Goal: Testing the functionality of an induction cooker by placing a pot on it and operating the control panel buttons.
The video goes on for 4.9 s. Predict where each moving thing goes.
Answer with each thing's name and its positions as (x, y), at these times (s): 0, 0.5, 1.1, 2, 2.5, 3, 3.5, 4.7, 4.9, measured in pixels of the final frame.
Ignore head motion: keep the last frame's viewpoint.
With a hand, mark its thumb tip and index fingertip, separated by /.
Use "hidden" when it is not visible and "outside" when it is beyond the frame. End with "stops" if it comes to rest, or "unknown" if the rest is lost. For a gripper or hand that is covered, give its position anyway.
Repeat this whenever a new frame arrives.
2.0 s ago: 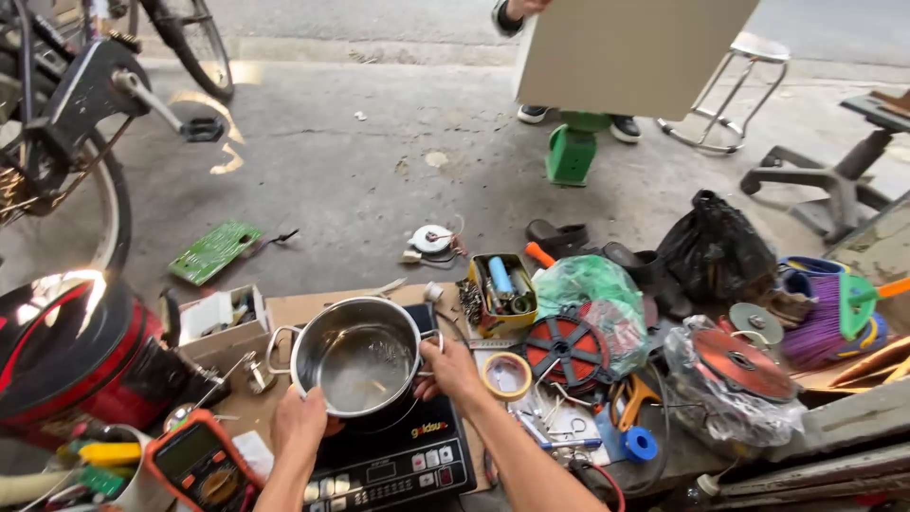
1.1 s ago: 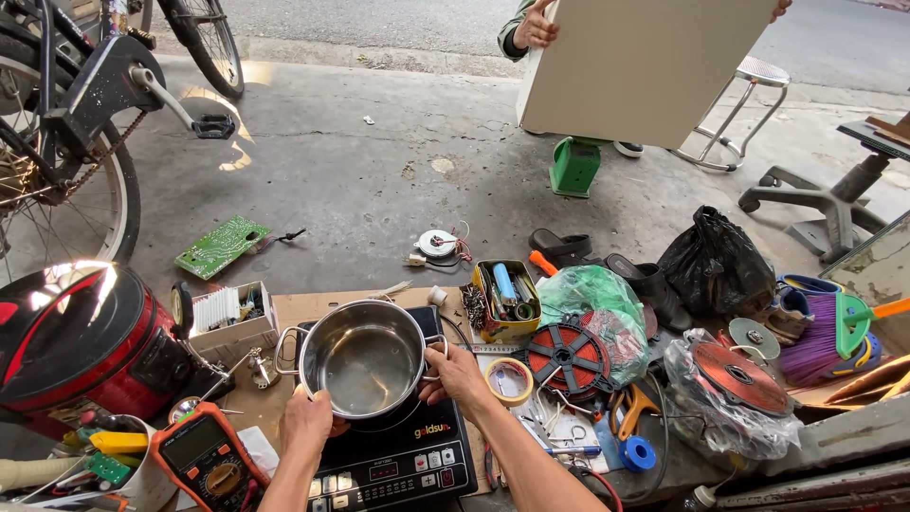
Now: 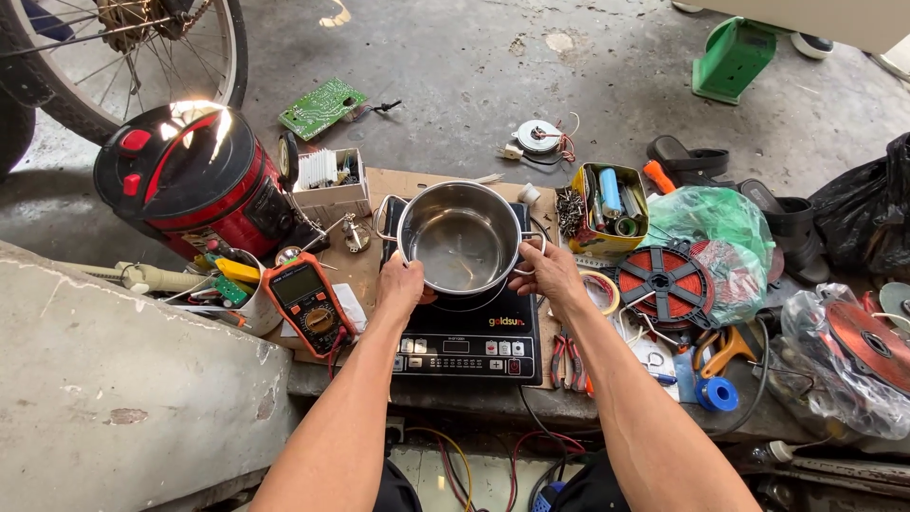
left hand: (416, 268)/(419, 263) (414, 270)/(418, 270) (419, 269)/(423, 269) (403, 258)/(401, 263) (370, 241)/(375, 244) (380, 236)/(354, 214) (408, 248)/(383, 218) (339, 327)/(334, 300) (355, 334)/(354, 310)
right hand: (524, 244)/(521, 243) (525, 251)/(522, 251) (528, 248)/(526, 250) (538, 240)/(537, 248) (541, 249)/(537, 263) (581, 253)/(584, 242) (608, 293)/(617, 255) (527, 395)/(523, 396) (523, 388)/(518, 379)

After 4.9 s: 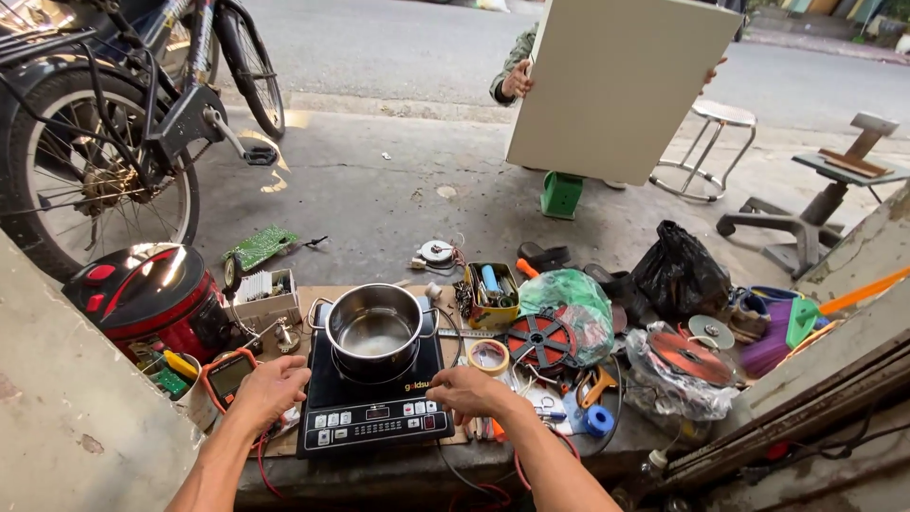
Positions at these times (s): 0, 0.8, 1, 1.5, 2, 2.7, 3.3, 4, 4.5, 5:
left hand: (304, 376)/(303, 365) (342, 318)/(351, 349) (345, 323)/(356, 361) (350, 341)/(351, 354) (352, 343)/(349, 362) (350, 342)/(350, 358) (326, 329)/(323, 348) (330, 461)/(318, 456) (330, 440)/(336, 436) (333, 439)/(338, 433)
right hand: (433, 395)/(434, 398) (429, 387)/(435, 384) (427, 384)/(431, 388) (442, 380)/(442, 381) (453, 361)/(454, 377) (459, 371)/(460, 372) (476, 375)/(480, 372) (433, 469)/(444, 464) (468, 430)/(479, 423) (465, 423)/(475, 419)

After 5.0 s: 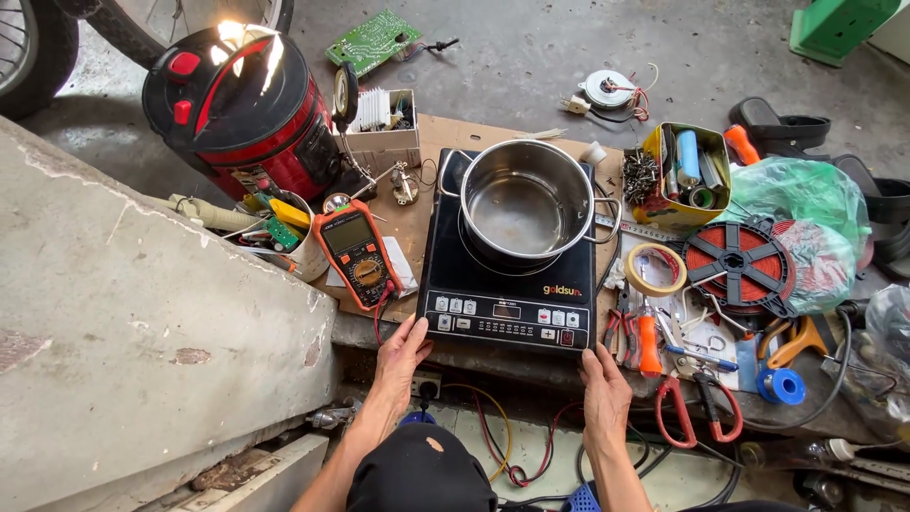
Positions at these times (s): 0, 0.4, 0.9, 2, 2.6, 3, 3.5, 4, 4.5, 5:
stainless steel pot: (526, 202) (526, 202) (526, 202) (526, 202) (526, 202) (530, 200) (527, 197) (519, 246) (515, 257) (524, 225)
black induction cooker: (512, 255) (512, 255) (512, 255) (512, 255) (512, 255) (512, 251) (514, 250) (508, 297) (503, 305) (512, 276)
left hand: (424, 326)/(428, 312) (422, 322)/(426, 309) (422, 313)/(422, 303) (440, 323)/(430, 308) (423, 294)/(421, 295) (425, 258)/(424, 266) (438, 232)/(440, 239) (430, 279)/(430, 287) (420, 300)/(413, 308) (432, 271)/(432, 277)
right hand: (588, 355)/(595, 344) (594, 350)/(590, 346) (578, 347)/(589, 336) (565, 363)/(597, 335) (598, 332)/(581, 334) (594, 280)/(577, 284) (589, 271)/(582, 272) (592, 323)/(586, 319) (578, 319)/(568, 319) (585, 290)/(576, 290)

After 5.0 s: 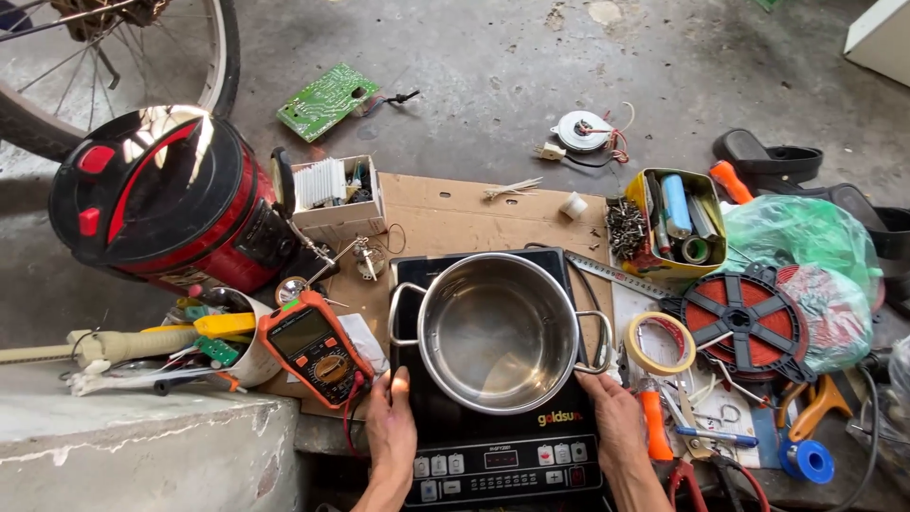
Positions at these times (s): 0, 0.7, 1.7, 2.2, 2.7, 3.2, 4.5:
stainless steel pot: (498, 334) (499, 306) (495, 291) stops
black induction cooker: (493, 378) (490, 355) (490, 343) stops
left hand: (400, 376)/(403, 376) (401, 339)/(401, 343) (403, 416)/(392, 402) (393, 414)/(384, 399) (392, 409)/(387, 395) (393, 411)/(393, 404) (390, 432)/(400, 418)
right hand: (581, 376)/(571, 374) (581, 352)/(572, 357) (581, 433)/(585, 410) (582, 441)/(587, 413) (586, 442)/(588, 420) (590, 439)/(591, 415) (591, 451)/(589, 425)

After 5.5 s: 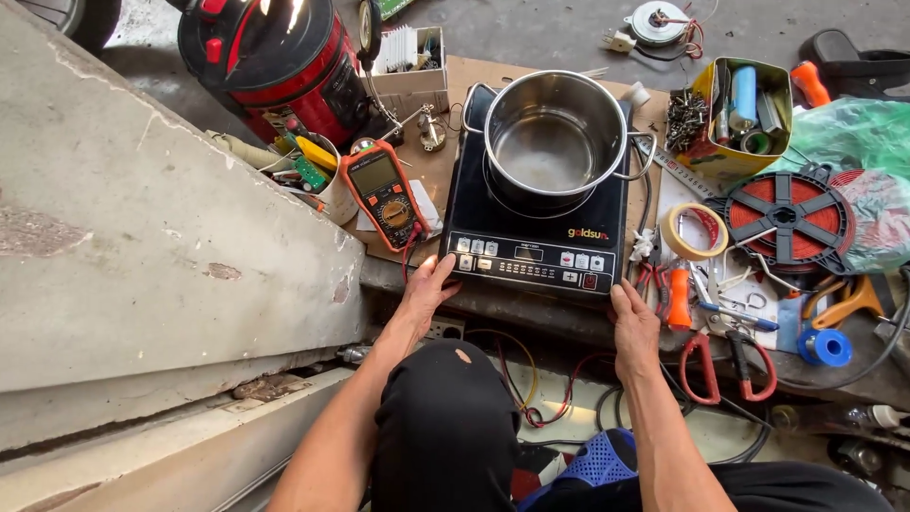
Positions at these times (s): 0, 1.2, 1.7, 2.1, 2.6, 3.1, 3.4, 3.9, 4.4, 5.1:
right hand: (613, 287)/(620, 277) (592, 284)/(609, 273) (583, 323)/(582, 310) (578, 322)/(579, 311) (578, 326)/(578, 316) (572, 327)/(575, 315) (566, 318)/(568, 306) (571, 301)/(572, 294) (574, 303)/(575, 298) (503, 317)/(502, 306)

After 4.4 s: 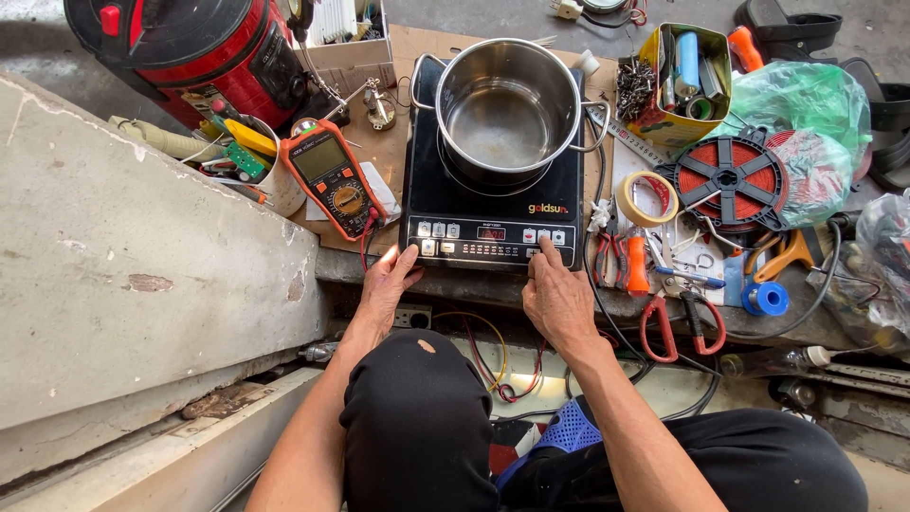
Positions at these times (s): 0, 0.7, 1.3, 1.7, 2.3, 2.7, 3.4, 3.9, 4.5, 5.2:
right hand: (534, 284)/(534, 279) (462, 304)/(461, 293) (448, 298)/(446, 286) (449, 300)/(445, 285) (446, 300)/(443, 284) (451, 310)/(449, 293) (457, 312)/(454, 294) (534, 312)/(533, 292) (527, 308)/(527, 292) (524, 319)/(525, 304)

